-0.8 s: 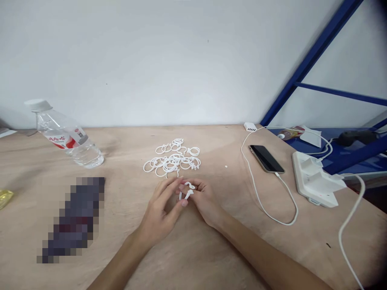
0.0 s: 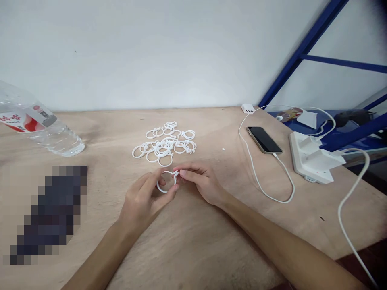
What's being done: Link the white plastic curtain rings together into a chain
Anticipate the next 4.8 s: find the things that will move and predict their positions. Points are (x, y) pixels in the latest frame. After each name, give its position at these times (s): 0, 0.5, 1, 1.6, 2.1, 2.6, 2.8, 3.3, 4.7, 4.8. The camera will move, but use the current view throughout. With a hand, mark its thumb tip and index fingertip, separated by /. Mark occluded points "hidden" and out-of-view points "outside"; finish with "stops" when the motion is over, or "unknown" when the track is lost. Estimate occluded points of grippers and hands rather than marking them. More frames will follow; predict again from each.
white plastic curtain ring: (166, 181) (164, 189) (166, 185) (182, 194) stops
white plastic curtain ring: (165, 160) (165, 160) (165, 160) (172, 165) (173, 172) (164, 176) (162, 176) (165, 175) (169, 179) (170, 181)
left hand: (174, 184)/(171, 171) (174, 188)/(170, 180) (174, 186)/(171, 178) (172, 178)/(174, 171) (171, 180)/(171, 178) (171, 181)/(171, 181) (167, 181)/(168, 178) (166, 183)/(170, 174) (171, 186)/(174, 168) (169, 186)/(175, 170)
right hand: (180, 171)/(173, 170) (176, 176)/(173, 179) (177, 173)/(175, 177) (185, 162)/(181, 169) (186, 161)/(182, 169) (183, 164)/(187, 177) (181, 167)/(180, 173) (175, 176)/(170, 168) (180, 173)/(178, 171) (180, 172)/(177, 171)

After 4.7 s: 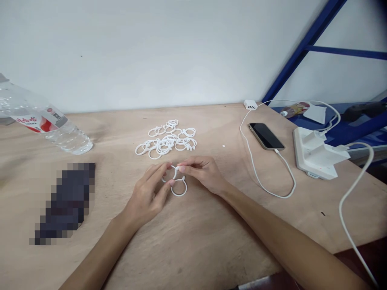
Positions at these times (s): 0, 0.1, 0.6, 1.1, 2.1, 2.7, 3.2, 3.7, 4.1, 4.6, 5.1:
white plastic curtain ring: (169, 174) (170, 176) (165, 197) stops
white plastic curtain ring: (154, 153) (154, 153) (155, 161) (151, 165) (169, 174) (170, 173) (171, 180) (169, 183) (166, 176) stops
white plastic curtain ring: hidden hidden hidden hidden (162, 153) (162, 153) (162, 153) (162, 153) (162, 153) (162, 153) (160, 162)
left hand: (171, 181)/(174, 165) (169, 180)/(175, 166) (159, 167)/(157, 164) (156, 170)/(154, 170) (171, 181)/(170, 168) (176, 180)/(173, 165) (176, 185)/(174, 169) (177, 187)/(176, 171) (173, 183)/(173, 164) (161, 165)/(164, 156) (163, 168)/(161, 167)
right hand: (179, 169)/(177, 167) (179, 167)/(176, 167) (178, 171)/(175, 173) (178, 170)/(175, 172) (178, 166)/(174, 166) (179, 165)/(175, 163) (182, 168)/(179, 166) (182, 170)/(178, 170) (179, 168)/(176, 168) (181, 162)/(179, 164) (182, 160)/(181, 163)

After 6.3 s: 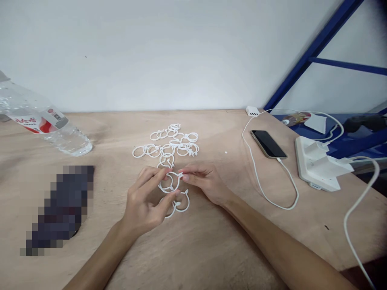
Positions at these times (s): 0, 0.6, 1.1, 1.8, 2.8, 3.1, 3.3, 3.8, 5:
white plastic curtain ring: (170, 182) (170, 184) (173, 188) (166, 212) stops
white plastic curtain ring: hidden (164, 167) (164, 167) (158, 170) (155, 172) (163, 174) (163, 181) stops
left hand: (175, 189)/(176, 168) (176, 192)/(177, 171) (159, 171)/(163, 158) (162, 171)/(163, 171) (157, 164)/(162, 168) (164, 168)/(165, 162) (173, 190)/(169, 163) (171, 188)/(168, 167) (168, 186)/(169, 169)
right hand: (182, 176)/(179, 173) (183, 178)/(181, 176) (179, 180)/(178, 179) (183, 170)/(180, 178) (167, 175)/(164, 169) (173, 171)/(170, 174) (173, 174)/(170, 179) (176, 176)/(171, 170) (174, 173)/(172, 173)

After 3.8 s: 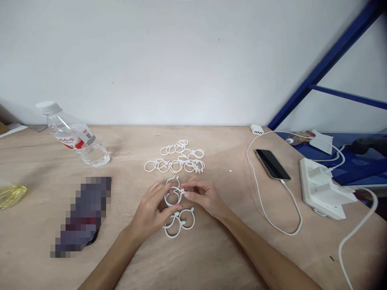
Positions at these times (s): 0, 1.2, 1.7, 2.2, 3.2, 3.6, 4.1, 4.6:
white plastic curtain ring: (173, 197) (173, 196) (190, 236) stops
white plastic curtain ring: (173, 183) (173, 183) (173, 183) (170, 190) (174, 193) (173, 195) (172, 196) (177, 200)
left hand: (179, 204)/(177, 185) (177, 202)/(178, 187) (164, 186)/(167, 176) (174, 194)/(171, 186) (178, 201)/(176, 181) (177, 199)/(178, 186) (176, 199)/(178, 188) (182, 205)/(181, 190)
right hand: (184, 194)/(181, 188) (183, 192)/(180, 190) (181, 202)/(182, 207) (188, 186)/(186, 193) (184, 189)/(182, 188) (183, 191)/(181, 189) (183, 190)/(181, 191) (182, 192)/(180, 194)

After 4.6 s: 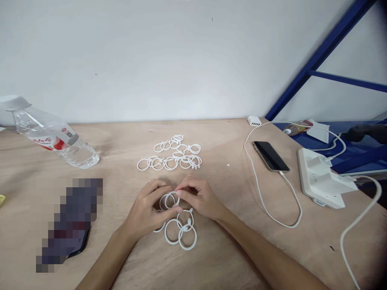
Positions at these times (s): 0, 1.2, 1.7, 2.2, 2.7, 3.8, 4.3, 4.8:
white plastic curtain ring: hidden (164, 173) (173, 181) (173, 183) (174, 184) (165, 208) stops
white plastic curtain ring: (157, 164) (157, 164) (157, 164) (157, 164) (157, 164) (143, 168) (170, 191) (170, 190)
left hand: (178, 205)/(176, 189) (164, 183)/(167, 177) (170, 190)/(175, 171) (171, 191)/(176, 174) (173, 192)/(176, 176) (149, 172)/(148, 170) (174, 195)/(176, 183) (176, 197)/(175, 178)
right hand: (177, 192)/(175, 193) (182, 182)/(178, 175) (183, 177)/(179, 175) (183, 179)/(179, 176) (184, 179)/(181, 178) (180, 189)/(174, 187) (180, 186)/(175, 178) (179, 184)/(176, 184)

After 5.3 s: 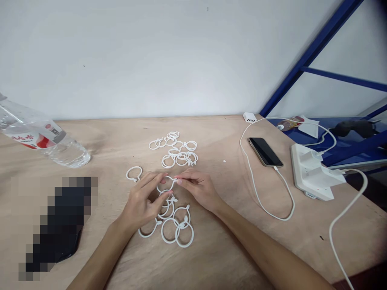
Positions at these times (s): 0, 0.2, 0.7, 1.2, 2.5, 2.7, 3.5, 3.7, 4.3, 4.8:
white plastic curtain ring: (165, 184) (165, 185) (167, 185) (162, 195) hidden hidden hidden hidden hidden hidden
white plastic curtain ring: (134, 173) (134, 173) (134, 173) (142, 170) (165, 184) (165, 184) (165, 186) (165, 187) hidden hidden
left hand: (168, 190)/(170, 174) (169, 190)/(171, 176) (157, 183)/(164, 170) (136, 176)/(142, 172) (167, 190)/(163, 183) (167, 191)/(160, 189) (168, 191)/(159, 192) (168, 193)/(163, 186) (165, 174)/(165, 167) (167, 167)/(171, 163)
right hand: (177, 180)/(173, 178) (177, 180)/(173, 179) (178, 178)/(175, 180) (176, 187)/(172, 191) (177, 178)/(171, 175) (177, 179)/(173, 177) (177, 179)/(173, 180) (177, 180)/(172, 177) (173, 184)/(171, 193) (175, 182)/(174, 192)

